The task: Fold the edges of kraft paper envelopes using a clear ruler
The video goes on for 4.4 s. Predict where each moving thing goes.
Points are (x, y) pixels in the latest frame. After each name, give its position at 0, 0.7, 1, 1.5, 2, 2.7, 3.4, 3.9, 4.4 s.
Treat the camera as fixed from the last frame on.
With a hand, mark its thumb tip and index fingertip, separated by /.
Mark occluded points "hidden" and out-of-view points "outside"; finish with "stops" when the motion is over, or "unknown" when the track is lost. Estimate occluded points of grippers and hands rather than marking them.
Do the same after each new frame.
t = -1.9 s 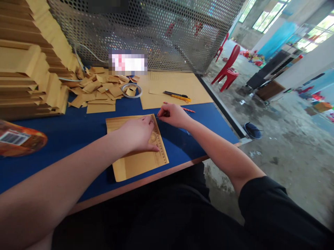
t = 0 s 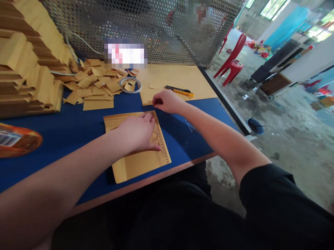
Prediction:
clear plastic ruler: (159, 138) (157, 138) (157, 137) (157, 137) (157, 137) (157, 136) (143, 140) (145, 143) (155, 137)
left hand: (160, 147)/(155, 124) (160, 146)/(155, 124) (160, 146)/(156, 123) (160, 146)/(153, 125) (160, 147)/(155, 124) (159, 146)/(155, 122) (144, 149)/(147, 126) (143, 129)/(143, 113) (135, 123)/(142, 116)
right hand: (158, 106)/(154, 108) (159, 114)/(157, 120) (161, 119)/(157, 124) (163, 126)/(160, 131) (167, 135)/(163, 139) (176, 156)/(167, 161) (182, 114)/(178, 114) (149, 195)/(143, 177) (176, 163)/(176, 153)

